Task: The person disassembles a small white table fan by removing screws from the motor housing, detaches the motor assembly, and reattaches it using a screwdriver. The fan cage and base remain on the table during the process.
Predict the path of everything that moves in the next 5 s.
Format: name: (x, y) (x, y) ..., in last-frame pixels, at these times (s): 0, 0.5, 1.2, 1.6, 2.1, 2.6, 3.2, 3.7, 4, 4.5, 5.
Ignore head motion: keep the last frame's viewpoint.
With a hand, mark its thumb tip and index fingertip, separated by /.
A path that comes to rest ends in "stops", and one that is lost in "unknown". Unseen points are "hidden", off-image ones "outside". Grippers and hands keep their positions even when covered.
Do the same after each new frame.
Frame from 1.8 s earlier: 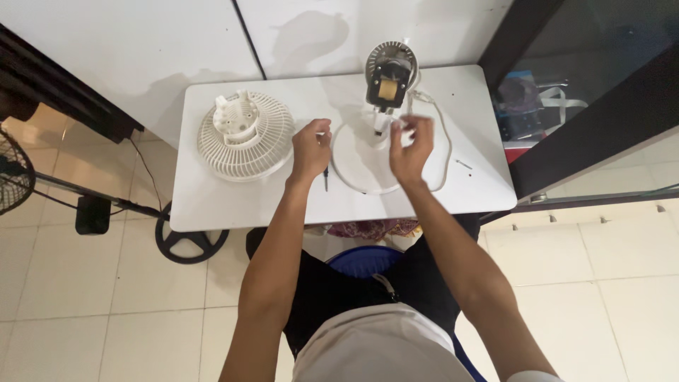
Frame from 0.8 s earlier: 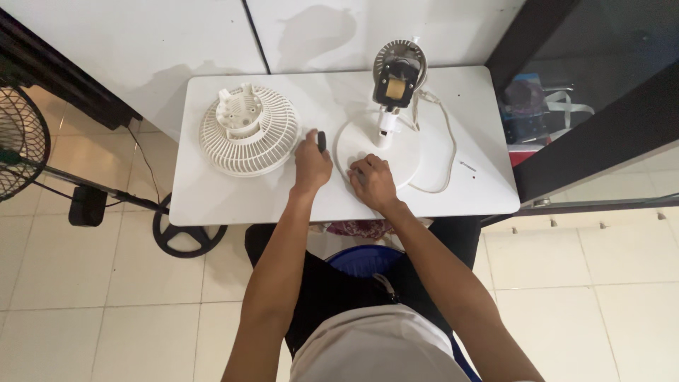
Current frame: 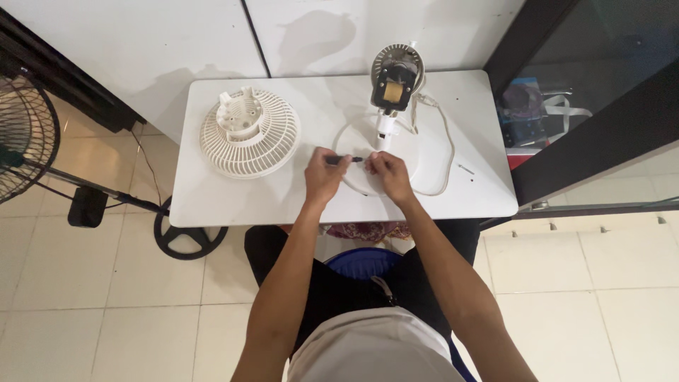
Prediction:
black-handled screwdriver: (346, 159) (359, 160) (350, 159) (351, 159) (339, 128) (366, 89) (370, 86) (371, 85) (364, 87) (370, 85) (377, 82)
left hand: (349, 158)/(337, 159) (356, 163)/(353, 163) (346, 164)/(346, 164) (346, 165)/(346, 165) (336, 137)/(334, 128) (363, 98)/(360, 86) (365, 99)/(362, 84) (366, 98)/(363, 85) (362, 100)/(367, 78) (372, 93)/(378, 59) (373, 91)/(371, 64)
right hand: (374, 154)/(368, 165) (385, 149)/(379, 163) (399, 81)/(401, 35) (397, 74)/(396, 43) stops

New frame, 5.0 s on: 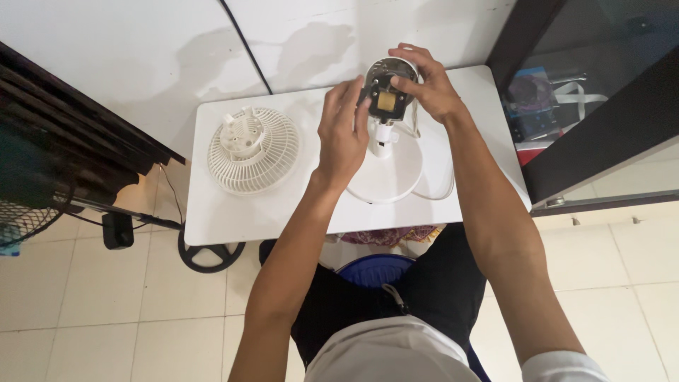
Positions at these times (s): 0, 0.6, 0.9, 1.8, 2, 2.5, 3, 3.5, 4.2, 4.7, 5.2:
left hand: (365, 102)/(360, 76) (363, 103)/(362, 83) (368, 104)/(369, 85) (359, 104)/(365, 83) (370, 105)/(371, 88) (360, 105)/(364, 85) (366, 101)/(365, 83) (367, 106)/(366, 87) stops

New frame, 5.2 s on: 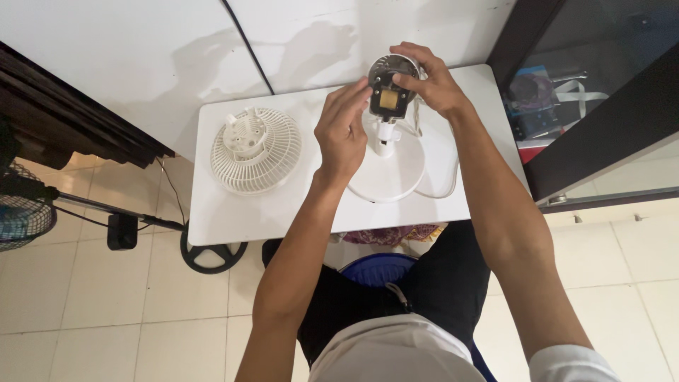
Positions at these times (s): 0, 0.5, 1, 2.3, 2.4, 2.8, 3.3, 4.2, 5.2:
white fan stand with exposed motor: (388, 103) (388, 102) (396, 77) (395, 69) (395, 71) (396, 72) (395, 89) stops
left hand: (360, 102)/(370, 86) (361, 101)/(363, 83) (367, 101)/(367, 84) (360, 94)/(369, 81) (361, 94)/(369, 79) (363, 94)/(364, 79) (360, 96)/(363, 79) (351, 95)/(357, 75) (356, 95)/(363, 70)
right hand: (395, 82)/(392, 52) (406, 67)/(428, 33) (374, 100)/(372, 78) (375, 94)/(373, 76) (376, 93)/(373, 77) (375, 95)/(377, 82) (384, 82)/(369, 89) (381, 80)/(364, 79) (380, 79)/(360, 80)

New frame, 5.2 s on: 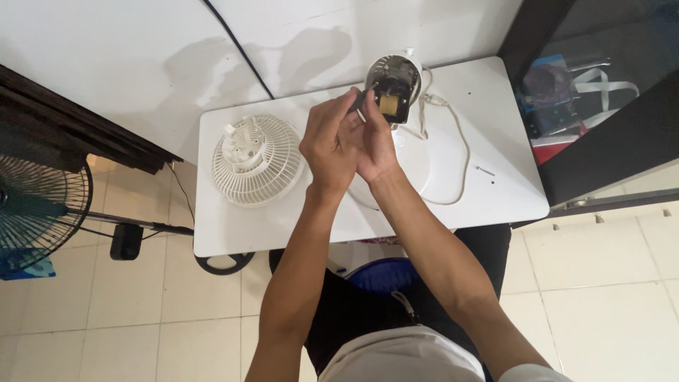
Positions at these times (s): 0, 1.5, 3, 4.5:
right hand: (372, 95)/(352, 96) (371, 94)/(354, 100) (370, 131)/(414, 98) (370, 131)/(405, 98)

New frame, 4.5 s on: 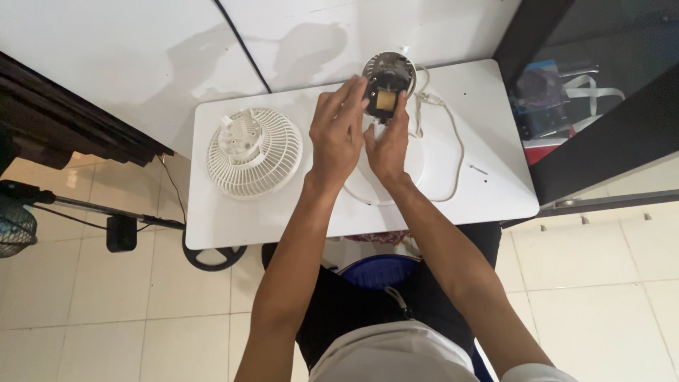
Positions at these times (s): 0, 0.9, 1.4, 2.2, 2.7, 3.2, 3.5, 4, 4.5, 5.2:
left hand: (361, 102)/(362, 78) (357, 103)/(367, 83) (366, 106)/(375, 87) (365, 104)/(371, 84) (366, 109)/(359, 96) (355, 108)/(360, 90) (363, 107)/(362, 87) (353, 108)/(359, 90) stops
right hand: (372, 127)/(407, 94) (374, 128)/(408, 93) (373, 129)/(408, 94) (379, 122)/(394, 112) (382, 87)/(362, 92) (381, 87)/(366, 89) (378, 86)/(364, 90) (379, 87)/(360, 85) stops

